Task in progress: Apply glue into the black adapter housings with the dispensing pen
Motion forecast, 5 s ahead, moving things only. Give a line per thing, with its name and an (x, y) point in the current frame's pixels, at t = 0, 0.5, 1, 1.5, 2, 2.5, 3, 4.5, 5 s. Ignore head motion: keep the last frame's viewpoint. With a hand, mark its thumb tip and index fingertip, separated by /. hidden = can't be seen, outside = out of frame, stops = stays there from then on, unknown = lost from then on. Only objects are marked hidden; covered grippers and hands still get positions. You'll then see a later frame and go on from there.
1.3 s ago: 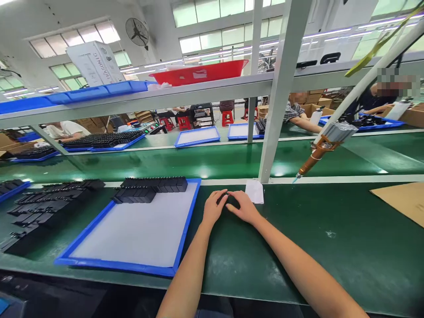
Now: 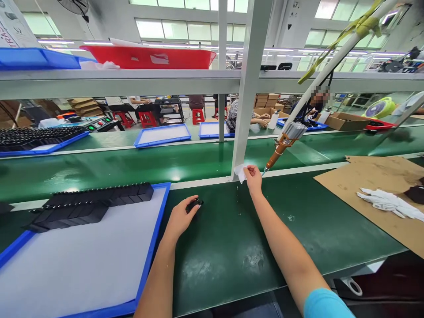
white wiping cloth: (241, 173) (238, 174) (239, 174) (238, 178) (235, 178) (231, 184) (238, 190) (225, 201) (226, 196)
black adapter housing: (194, 205) (208, 188) (209, 190) (209, 190) (207, 193) (208, 193) (207, 192) (192, 199) (191, 206)
right hand: (243, 168)/(243, 168) (238, 168)/(242, 167) (240, 166)/(241, 168) (237, 169)/(240, 169) (238, 169)/(240, 169) (239, 168)/(241, 169) (247, 160)/(247, 170) (221, 198)/(220, 198) (258, 161)/(257, 157)

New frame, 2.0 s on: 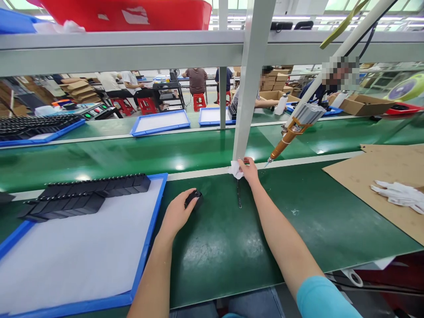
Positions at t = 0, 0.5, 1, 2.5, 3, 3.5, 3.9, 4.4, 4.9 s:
white wiping cloth: (237, 170) (232, 176) (239, 183) (225, 193) (226, 188) stops
black adapter housing: (193, 198) (194, 198) (193, 198) (192, 197) (198, 198) (198, 199) (208, 198) (222, 209) (226, 212)
orange and silver glue dispensing pen: (292, 132) (292, 132) (292, 132) (292, 132) (292, 132) (292, 132) (284, 143) (274, 166) (277, 169)
left hand: (195, 198)/(196, 190) (195, 198)/(196, 190) (195, 198)/(195, 190) (194, 198)/(195, 188) (195, 193)/(198, 187) (203, 205)/(201, 194) (212, 204)/(210, 192) (224, 216)/(223, 201) (229, 220)/(229, 204)
right hand: (240, 159)/(242, 159) (240, 158)/(243, 160) (250, 150)/(250, 161) (221, 190)/(220, 190) (263, 151)/(261, 147) (287, 150)/(295, 142) (268, 158)/(270, 152) (242, 177)/(250, 170) (250, 180)/(253, 177)

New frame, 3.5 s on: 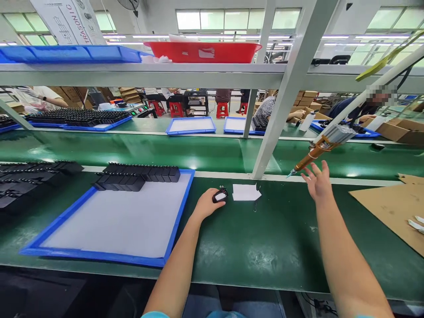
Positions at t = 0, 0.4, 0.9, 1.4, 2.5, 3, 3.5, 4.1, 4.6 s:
black adapter housing: (220, 196) (229, 196) (241, 208) (245, 212) (247, 214) (249, 216) (246, 211) (235, 208) (237, 206)
orange and silver glue dispensing pen: (319, 149) (310, 157) (301, 174) (304, 176) (296, 174) (292, 175) (293, 174) (312, 170) (304, 153)
left hand: (224, 202)/(223, 193) (232, 202)/(231, 192) (243, 215)/(243, 202) (248, 219)/(249, 205) (250, 221)/(249, 208) (254, 225)/(251, 209) (251, 220)/(247, 206) (239, 222)/(238, 199) (241, 219)/(241, 200)
right hand: (311, 165)/(320, 159) (293, 169)/(294, 164) (269, 181)/(275, 176) (277, 184)/(279, 183) (273, 186)/(273, 179) (271, 188)/(271, 185) (282, 191)/(277, 179) (292, 186)/(305, 183) (266, 201)/(261, 197)

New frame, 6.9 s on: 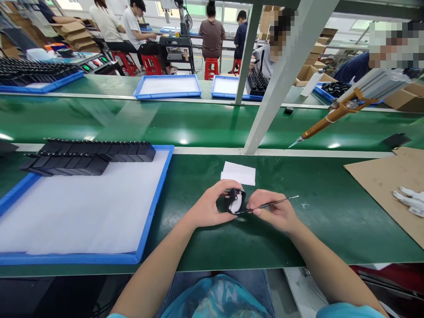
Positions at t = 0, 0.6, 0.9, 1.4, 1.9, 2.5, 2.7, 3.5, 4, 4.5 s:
white wiping cloth: (238, 173) (238, 173) (238, 173) (238, 173) (237, 174) (235, 177) (250, 181) stops
black adapter housing: (234, 201) (235, 202) (234, 200) (222, 199) (225, 199) (217, 204) (219, 204) (222, 205) (222, 205) (216, 207)
thin black spreading tool: (268, 204) (273, 206) (275, 210) (278, 185) (246, 181) (240, 179) (232, 170) (232, 172) stops
left hand: (236, 215)/(243, 190) (238, 217)/(245, 191) (237, 217)/(242, 189) (223, 211)/(231, 188) (227, 202)/(221, 171) (218, 188)/(223, 180) (216, 190)/(226, 182) (217, 193)/(220, 188) (220, 196)/(221, 186) (201, 178)/(206, 175)
right hand: (253, 211)/(250, 209) (252, 212)/(250, 210) (255, 212)/(252, 210) (259, 189)/(256, 185) (244, 184)/(238, 177) (241, 179)/(235, 173) (232, 173)/(227, 167) (232, 175)/(227, 169) stops

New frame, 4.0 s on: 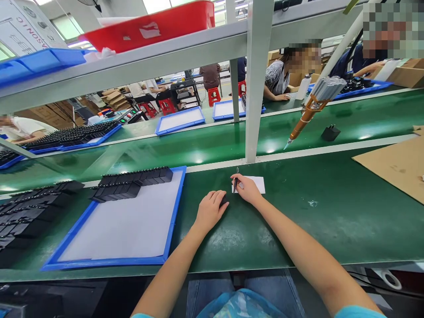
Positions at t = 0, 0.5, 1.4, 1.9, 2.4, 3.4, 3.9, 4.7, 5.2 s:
black adapter housing: (219, 203) (211, 199) (198, 200) (134, 189) (126, 188) (136, 190) stops
thin black spreading tool: (236, 181) (235, 183) (237, 184) (235, 184) (234, 189) (233, 193) stops
left hand: (227, 203)/(227, 193) (207, 188)/(212, 185) (199, 200)/(196, 185) (144, 188)/(140, 175) (141, 188)/(131, 177) (157, 185)/(156, 173) (179, 166)/(174, 152) (213, 172)/(213, 166) (214, 173)/(216, 168)
right hand: (236, 184)/(230, 179) (236, 184)/(230, 180) (236, 186)/(231, 181) (235, 186)/(230, 182) (236, 189)/(229, 190) unknown

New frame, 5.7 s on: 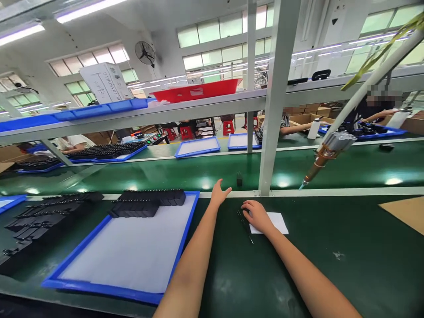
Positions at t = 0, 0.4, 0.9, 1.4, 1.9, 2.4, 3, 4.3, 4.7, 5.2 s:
black adapter housing: (239, 180) (239, 175) (226, 213) (220, 206) (225, 204) (226, 209) (218, 209) (220, 202) stops
orange and silver glue dispensing pen: (322, 159) (322, 159) (322, 159) (322, 159) (322, 159) (322, 159) (316, 165) (268, 173) stops
left hand: (229, 189)/(222, 180) (238, 181)/(230, 174) (225, 212)/(224, 198) (227, 203)/(229, 198) (226, 207)/(226, 200) (229, 213)/(227, 203) (235, 212)/(233, 200) (238, 212)/(235, 202) stops
right hand: (245, 211)/(241, 209) (245, 210)/(241, 209) (246, 212)/(240, 210) (245, 213)/(241, 209) (245, 214)/(241, 210) (247, 209)/(243, 207) (310, 179)/(323, 166) (248, 178)/(255, 178) stops

